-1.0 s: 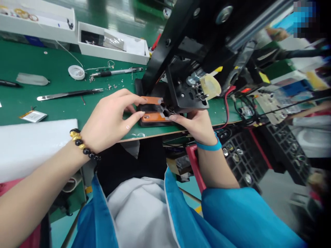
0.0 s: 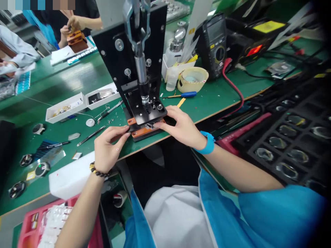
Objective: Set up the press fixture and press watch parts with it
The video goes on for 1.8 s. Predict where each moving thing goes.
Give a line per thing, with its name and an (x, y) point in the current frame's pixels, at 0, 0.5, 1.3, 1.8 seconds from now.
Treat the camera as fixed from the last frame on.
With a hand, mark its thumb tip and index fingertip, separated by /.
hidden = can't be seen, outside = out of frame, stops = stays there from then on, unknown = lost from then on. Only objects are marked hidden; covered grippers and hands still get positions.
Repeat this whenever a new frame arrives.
right hand: (155, 124)/(158, 121) (155, 124)/(158, 123) (161, 121)/(158, 121) (168, 119)/(158, 118)

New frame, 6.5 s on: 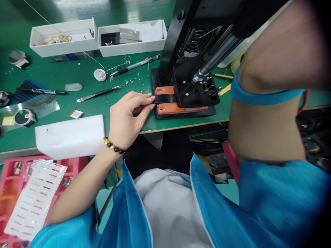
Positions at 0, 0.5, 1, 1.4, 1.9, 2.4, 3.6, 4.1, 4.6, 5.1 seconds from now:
round black watch case: hidden hidden (193, 103) (196, 103) (196, 106) (217, 118) (227, 139) (220, 153) (267, 141) (272, 117)
flat black strip with grey tip: (164, 99) (163, 100) (166, 100) (170, 97) (171, 107) (194, 123) (203, 147) (194, 151) (129, 115) (133, 111)
left hand: (154, 105)/(157, 104) (155, 107)/(155, 101) (156, 105)/(155, 99) (161, 101)/(155, 94) (166, 111)/(156, 104) (190, 131)/(179, 123) (192, 154)/(201, 139) (176, 151)/(191, 145) (127, 118)/(114, 104) (133, 116)/(123, 108)

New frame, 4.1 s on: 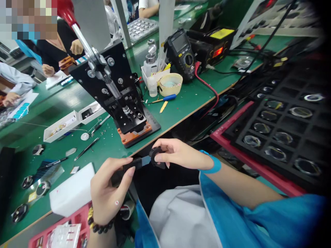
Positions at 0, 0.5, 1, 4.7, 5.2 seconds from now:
round black watch case: (158, 157) (176, 139) (174, 125) (167, 114) (166, 113)
flat black strip with grey tip: (137, 163) (106, 156) (110, 151) hidden hidden
left hand: (128, 168)/(129, 161) (101, 159)/(96, 153) (109, 155)/(105, 152) unknown
right hand: (154, 157)/(152, 152) (176, 143)/(171, 137) (172, 126)/(171, 122) (171, 122)/(170, 110) (185, 132)/(183, 118)

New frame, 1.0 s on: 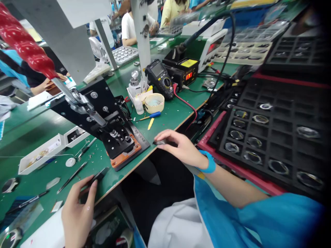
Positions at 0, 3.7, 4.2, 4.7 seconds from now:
round black watch case: (160, 143) (153, 131) stops
right hand: (158, 145)/(157, 141) (157, 140)/(155, 128) (171, 150)/(167, 137) (167, 159)/(161, 149)

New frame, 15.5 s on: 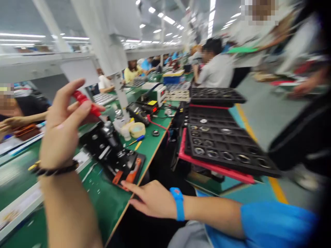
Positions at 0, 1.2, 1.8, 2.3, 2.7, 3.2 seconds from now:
red-handled press lever: (87, 104) (82, 119) (84, 120) stops
left hand: (92, 105)/(84, 81) (79, 113)/(81, 120) (80, 110)/(87, 119) stops
right hand: (129, 205)/(120, 183) (134, 225)/(119, 203) (137, 230)/(120, 211) (138, 227)/(121, 210) (128, 210)/(120, 189) (125, 206)/(120, 185)

